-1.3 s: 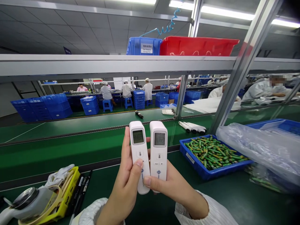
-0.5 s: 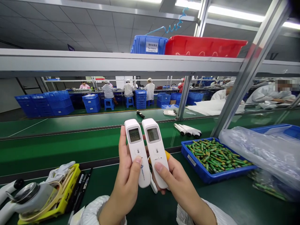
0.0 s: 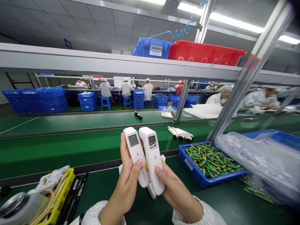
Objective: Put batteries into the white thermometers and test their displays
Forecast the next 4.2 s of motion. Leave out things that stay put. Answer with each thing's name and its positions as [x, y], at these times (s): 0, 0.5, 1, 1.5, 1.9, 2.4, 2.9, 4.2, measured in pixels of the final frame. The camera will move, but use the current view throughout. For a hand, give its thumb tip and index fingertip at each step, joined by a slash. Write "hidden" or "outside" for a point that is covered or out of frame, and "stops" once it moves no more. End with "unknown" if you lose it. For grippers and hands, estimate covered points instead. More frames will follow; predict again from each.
white thermometer: [136, 156] [146, 136] [134, 138] stops
white thermometer: [152, 159] [142, 138] [129, 141] stops
bunch of white thermometers: [180, 134] [180, 134] [180, 134] [155, 126] [150, 126] [175, 124] [242, 190] [233, 206]
white thermometer: hidden [139, 182] [139, 182] [139, 182] [139, 182] [139, 182] [139, 182] [130, 167]
white thermometer: hidden hidden [167, 171] [167, 171] [167, 171] [167, 171] [167, 171] [168, 163]
left hand: [137, 154]/[123, 135] [117, 153]/[119, 150] [128, 157]/[129, 154] stops
right hand: [155, 163]/[145, 153] [144, 144]/[146, 143] [155, 133]/[157, 130] [160, 133]/[162, 131] [154, 132]/[156, 129] [177, 125]/[180, 118] [239, 205]/[227, 185] [164, 154]/[164, 161]

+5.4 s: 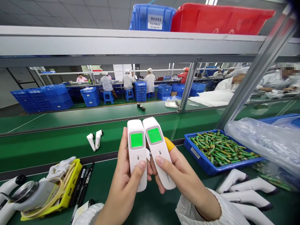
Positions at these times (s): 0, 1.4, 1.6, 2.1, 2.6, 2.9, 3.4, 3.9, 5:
white thermometer: [137, 154] [137, 156] [125, 153] [120, 160] [121, 158] [124, 159] [127, 158] [131, 159] [126, 156]
white thermometer: [158, 152] [161, 153] [145, 150] [136, 157] [139, 156] [142, 157] [145, 156] [149, 158] [139, 160]
left hand: [142, 157]/[124, 132] [137, 159]/[120, 132] [142, 157]/[109, 130] [139, 158]/[106, 130] [140, 157]/[110, 130] [142, 157]/[112, 131] [140, 157]/[114, 131] [131, 156]/[118, 131] [127, 153]/[112, 130]
right hand: [157, 153]/[149, 140] [158, 158]/[149, 143] [148, 162]/[139, 159] [140, 181]/[132, 180] [133, 185]/[127, 175] [130, 191]/[122, 170] [132, 186]/[124, 165] [136, 185]/[130, 166] [146, 164]/[137, 150]

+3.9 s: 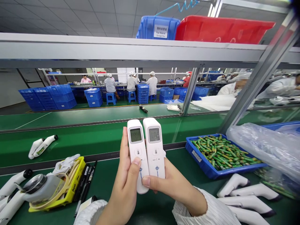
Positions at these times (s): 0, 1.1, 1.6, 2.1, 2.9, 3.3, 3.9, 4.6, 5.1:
white thermometer: [138, 155] [133, 152] [114, 150] [144, 139] [138, 144] stops
white thermometer: [155, 153] [148, 153] [124, 156] [142, 142] [135, 148] stops
white thermometer: hidden hidden hidden [145, 162] [138, 174] [129, 204] [125, 203] [132, 201] [132, 201]
white thermometer: hidden hidden hidden [158, 165] [169, 171] [159, 182] [156, 190] [148, 194] [148, 195]
right hand: [140, 180]/[135, 164] [150, 161]/[141, 149] [148, 150]/[144, 146] [156, 138]/[156, 140] [170, 165]/[172, 167] [158, 169]/[158, 170] [153, 180]/[155, 191] [149, 196]/[142, 185] [150, 197]/[142, 188]

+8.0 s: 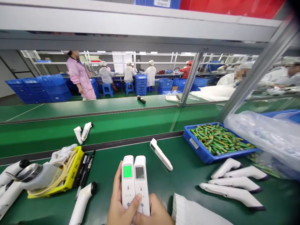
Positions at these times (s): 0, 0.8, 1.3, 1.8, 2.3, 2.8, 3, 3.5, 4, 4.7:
white thermometer: [128, 184] [125, 190] [122, 187] [118, 189] [120, 142] [142, 123] [136, 128] stops
white thermometer: [142, 186] [140, 187] [138, 187] [133, 190] [128, 144] [138, 128] [131, 133] stops
white thermometer: [161, 154] [161, 154] [161, 154] [161, 154] [161, 154] [161, 154] [161, 156] [156, 164] [156, 171] [143, 194]
left hand: [138, 186]/[121, 165] [126, 185]/[121, 163] [125, 184]/[119, 164] [124, 183]/[117, 162] [130, 186]/[127, 163] [145, 196]/[149, 182] [145, 199]/[151, 186] [147, 201]/[155, 193] [142, 192]/[145, 175] [138, 188]/[132, 163]
right hand: [124, 218]/[137, 207] [133, 204]/[139, 217] [132, 203]/[136, 210] [144, 188]/[134, 183] [139, 144]/[139, 143] [150, 128]/[152, 126] [149, 139]/[156, 140] [152, 158]/[155, 159] [151, 170]/[154, 171] [142, 199]/[138, 196]

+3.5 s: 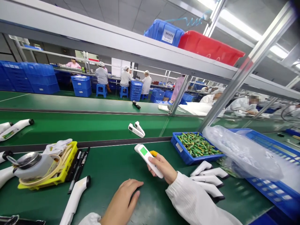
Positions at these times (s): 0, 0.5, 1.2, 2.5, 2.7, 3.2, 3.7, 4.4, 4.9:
white thermometer: [149, 161] [150, 165] [140, 177] [135, 169] [134, 169] [132, 169] [121, 174] [132, 150] [143, 156]
white thermometer with black tip: [75, 200] [75, 200] [75, 200] [75, 200] [75, 200] [75, 200] [75, 200] [65, 200] [113, 212]
clear pen with black cap: [75, 176] [75, 176] [75, 176] [75, 176] [75, 176] [75, 176] [75, 176] [75, 176] [76, 166]
left hand: [140, 190]/[146, 184] [136, 183]/[139, 170] [134, 178]/[129, 158] [136, 178]/[122, 153] [135, 177]/[121, 154] [135, 177]/[122, 154] [134, 178]/[122, 155] [74, 209]/[80, 187] [83, 181]/[81, 179]
right hand: [147, 154]/[148, 157] [145, 165]/[147, 167] [138, 185]/[133, 185] [135, 191]/[139, 201] [134, 189]/[137, 196] [133, 189]/[137, 200] [131, 189]/[137, 200] [141, 141]/[143, 144] [140, 147]/[138, 144]

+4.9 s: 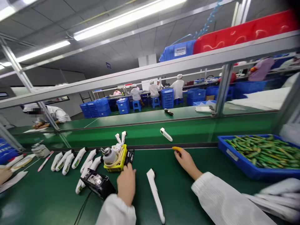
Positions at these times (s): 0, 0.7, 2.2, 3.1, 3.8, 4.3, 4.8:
white thermometer with black tip: [156, 194] [156, 194] [157, 200] [159, 198] stops
black marker pen: [131, 158] [173, 169] [185, 180] [189, 190] stops
black marker cap: hidden [164, 182] [149, 174] stops
clear pen with black cap: [127, 160] [136, 167] stops
left hand: [133, 170]/[131, 169] [160, 184]/[160, 186] [159, 194]/[151, 179] stops
right hand: [175, 151]/[173, 148] [162, 171]/[164, 178] [160, 181]/[164, 180] [160, 189]/[161, 191] stops

